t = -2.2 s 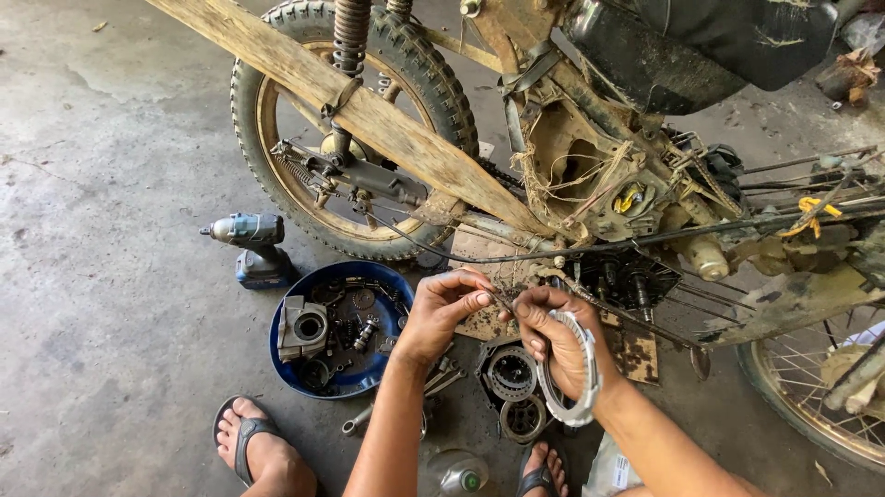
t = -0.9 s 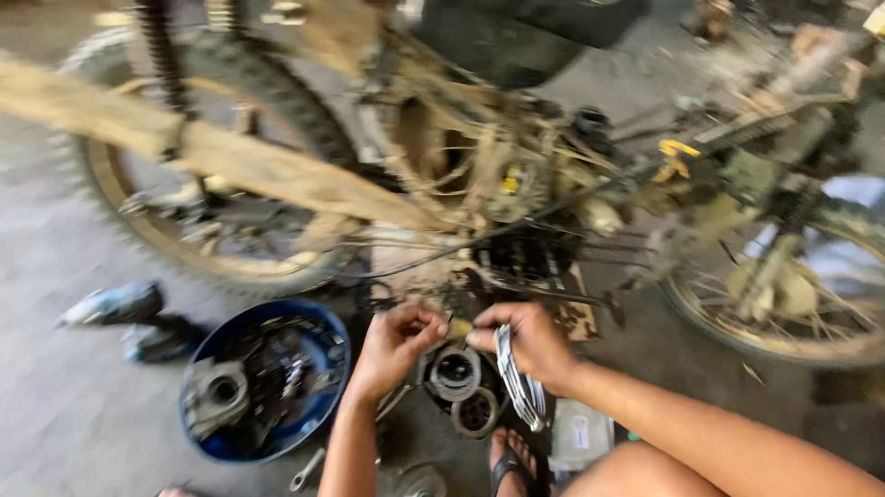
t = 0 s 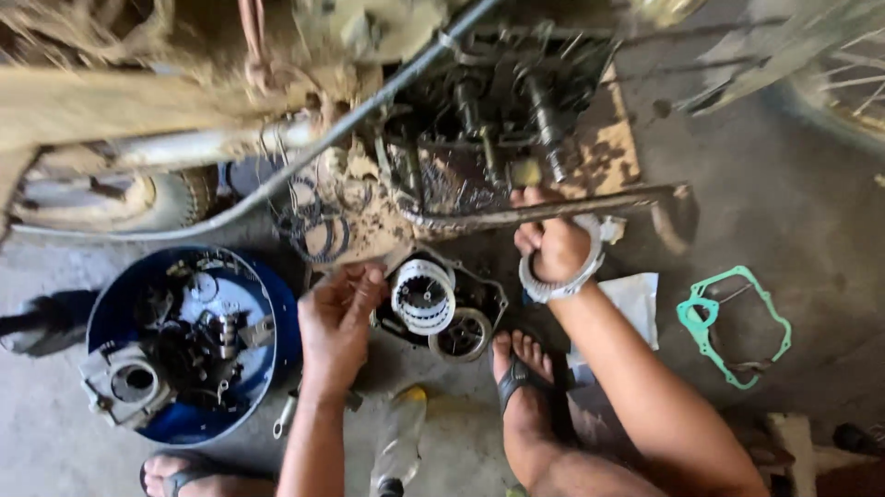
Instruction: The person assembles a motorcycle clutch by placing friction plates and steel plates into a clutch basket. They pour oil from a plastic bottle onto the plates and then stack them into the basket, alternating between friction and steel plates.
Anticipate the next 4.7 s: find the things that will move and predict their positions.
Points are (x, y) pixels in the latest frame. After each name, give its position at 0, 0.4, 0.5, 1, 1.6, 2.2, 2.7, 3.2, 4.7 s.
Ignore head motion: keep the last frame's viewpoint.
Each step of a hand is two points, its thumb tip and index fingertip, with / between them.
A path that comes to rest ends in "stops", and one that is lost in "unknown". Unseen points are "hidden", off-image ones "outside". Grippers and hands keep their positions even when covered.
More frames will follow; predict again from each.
small square oil filter screen: (524, 173) (527, 161) (522, 162) (513, 165) (511, 161) hidden hidden hidden hidden
stack of silver clutch friction plates: (561, 260) (557, 247) (553, 243) (543, 247) (533, 240) (509, 227) (522, 237) (529, 314) (444, 407)
round metal clutch hub: (459, 333) (459, 333) (459, 333) (459, 333) (459, 333) (459, 333) (459, 333) (459, 333) (401, 326)
left hand: (374, 275)/(381, 271) (387, 269)/(392, 268) (388, 270)/(393, 269) (381, 268)/(385, 267) (382, 270)/(387, 270) (377, 271)/(383, 272) (371, 273)/(376, 272) (378, 291)/(368, 267) (323, 291)/(397, 289)
right hand: (537, 193)/(528, 199) (535, 180)/(535, 187) (532, 179)/(530, 185) (523, 182)/(524, 190) (519, 171)/(516, 177) (494, 165)/(503, 181) (524, 183)/(515, 193) (491, 264)/(490, 273) (426, 357)/(423, 346)

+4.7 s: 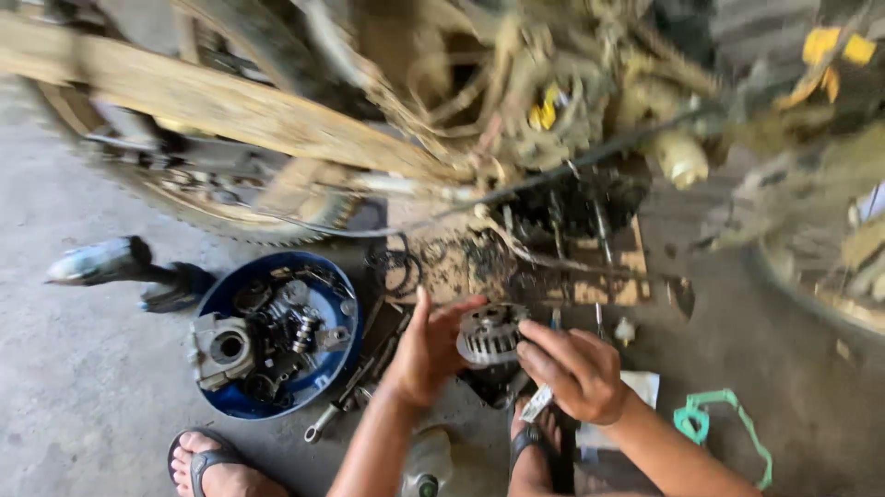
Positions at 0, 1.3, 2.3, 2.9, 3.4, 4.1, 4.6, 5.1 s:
stack of silver clutch friction plates: (539, 398) (462, 344) (517, 322) (513, 303) (548, 299) (540, 332) (540, 329) (534, 328)
round metal clutch hub: (492, 335) (424, 341) (438, 306) (433, 312) (372, 296) (357, 293) (360, 292) (338, 290)
thin steel clutch plate: hidden hidden hidden hidden hidden (505, 314) (505, 316) (488, 319)
left hand: (434, 294)/(486, 307) (322, 315)/(427, 267) (349, 288)/(427, 241) (348, 275)/(432, 242) (285, 285)/(362, 228) (271, 288)/(341, 227) (275, 285)/(343, 227) (256, 289)/(320, 228)
right hand: (526, 356)/(529, 344) (458, 303)/(445, 277) (492, 263)/(479, 260) (484, 272)/(478, 274) (495, 271)/(500, 288) (528, 315)/(542, 317) (529, 312)/(545, 312) (518, 305)/(513, 291)

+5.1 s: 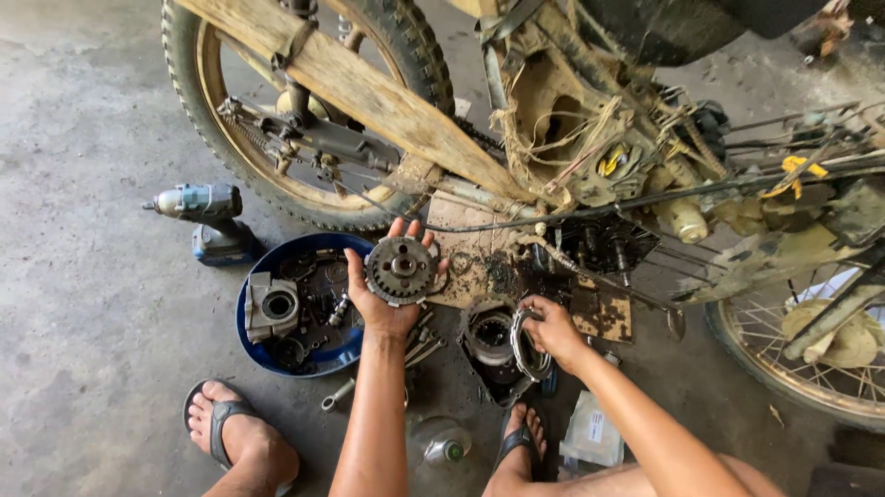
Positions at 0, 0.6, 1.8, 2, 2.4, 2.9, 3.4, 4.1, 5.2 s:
stack of silver clutch friction plates: (530, 344) (540, 329) (525, 338) (524, 341) (523, 341) (525, 336) (531, 374) (501, 397) (508, 388)
round metal clutch hub: (401, 271) (480, 300) (475, 310) (476, 312) (475, 311) (476, 309) (471, 302) stops
thin steel clutch plate: (492, 331) (483, 298) (476, 310) (476, 312) (475, 311) (476, 309) (472, 302) stops
left hand: (345, 251)/(401, 219) (415, 265)/(487, 244) (419, 268)/(498, 252) (419, 268)/(501, 255) (418, 265)/(500, 255) (432, 266)/(499, 254) (429, 266)/(486, 251) (419, 263)/(488, 243) (427, 265)/(487, 244)
right hand: (520, 323)/(517, 312) (528, 282)/(524, 284) (518, 299)/(515, 293) (518, 302)/(516, 293) (518, 302)/(513, 292) (522, 301)/(517, 287) (530, 316)/(533, 302) (499, 374)/(481, 350) (510, 356)/(489, 333)

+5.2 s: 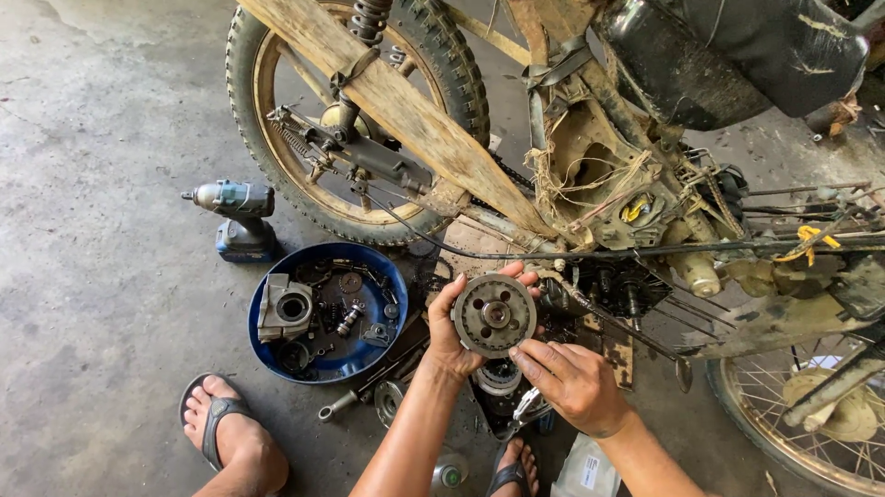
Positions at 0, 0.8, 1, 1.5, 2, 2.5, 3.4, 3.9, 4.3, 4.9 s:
stack of silver clutch friction plates: (528, 405) (530, 399) (537, 402) (542, 400) (543, 399) (547, 401) (565, 362) (538, 324) (524, 326) (627, 343)
round metal clutch hub: (494, 315) (495, 314) (496, 315) (506, 324) (506, 323) (507, 325) (500, 320) (519, 326) (520, 327) (493, 314)
left hand: (461, 276)/(519, 264) (462, 274)/(519, 263) (463, 276)/(519, 266) (475, 284)/(528, 276) (479, 282)/(528, 279) (477, 279)/(531, 281) (465, 269)/(527, 275) (485, 281)/(533, 294) (486, 282)/(529, 293) (458, 273)/(507, 265)
right hand: (532, 374)/(516, 349) (532, 369)/(516, 347) (518, 365)/(519, 347) (502, 369)/(535, 325) (502, 367)/(532, 298) (509, 368)/(533, 294) (546, 326)/(551, 304) (538, 295)/(540, 286) (531, 296)/(539, 289) (596, 290)/(608, 298)

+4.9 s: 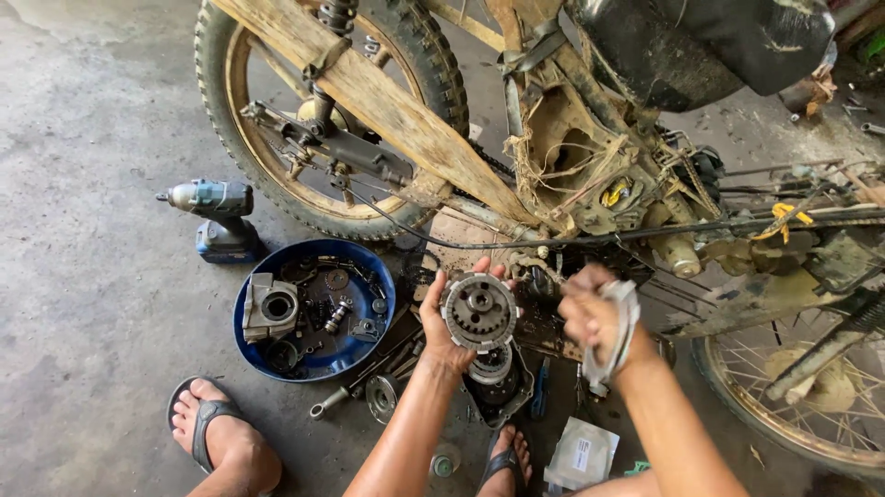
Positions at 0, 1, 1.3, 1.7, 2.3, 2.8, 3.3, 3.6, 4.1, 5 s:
stack of silver clutch friction plates: (610, 333) (537, 336) (527, 372) (509, 372) (511, 367) (508, 374) (511, 370) (527, 360) (529, 327) (577, 309)
round metal clutch hub: (478, 309) (456, 290) (439, 282) (438, 286) (437, 287) (434, 287) (434, 288) (430, 289) (493, 311) (477, 312)
thin steel clutch plate: (488, 362) (488, 362) (488, 362) (488, 362) (488, 362) (488, 355) (493, 353) (501, 344) (497, 306) (553, 268)
left hand: (441, 270)/(490, 260) (409, 258)/(467, 241) (389, 255)/(445, 233) (387, 257)/(447, 237) (391, 258)/(445, 239) (388, 258)/(443, 240) (388, 259)/(441, 241) (391, 260)/(438, 244) (454, 276)/(504, 268) (438, 285)/(485, 262)
right hand: (579, 281)/(590, 288) (531, 294)/(520, 309) (519, 351)/(523, 355) (507, 352)/(520, 353) (509, 349)/(521, 344) (507, 356)/(521, 348) (509, 353)/(515, 349) (524, 344)/(526, 339) (526, 303)/(524, 300) (589, 287)/(582, 286)

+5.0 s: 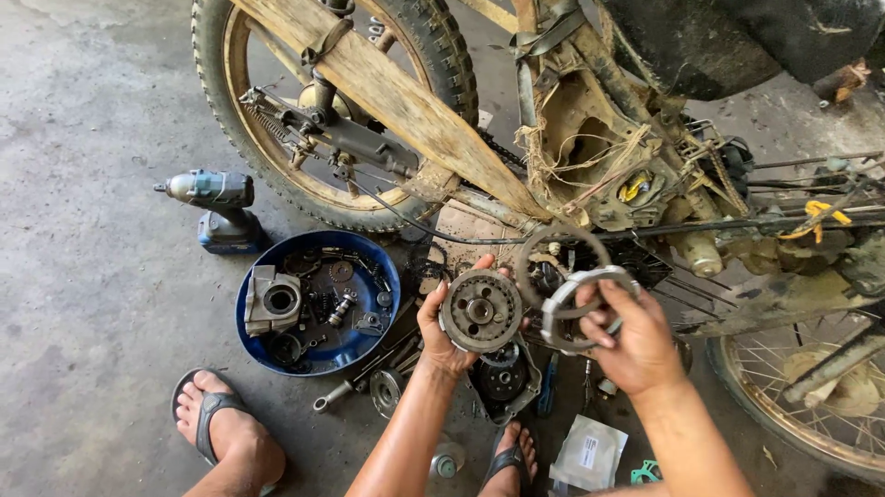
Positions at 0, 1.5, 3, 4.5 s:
stack of silver clutch friction plates: (588, 311) (535, 396) (532, 393) (526, 391)
round metal clutch hub: (481, 311) (497, 312) stops
thin steel clutch plate: (563, 266) (498, 312) stops
left hand: (440, 282)/(490, 258) (456, 283)/(507, 256) (465, 282)/(512, 255) (453, 276)/(509, 253)
right hand: (601, 288)/(593, 286) (484, 369)/(523, 263) (490, 368)/(534, 268) (491, 360)/(531, 267)

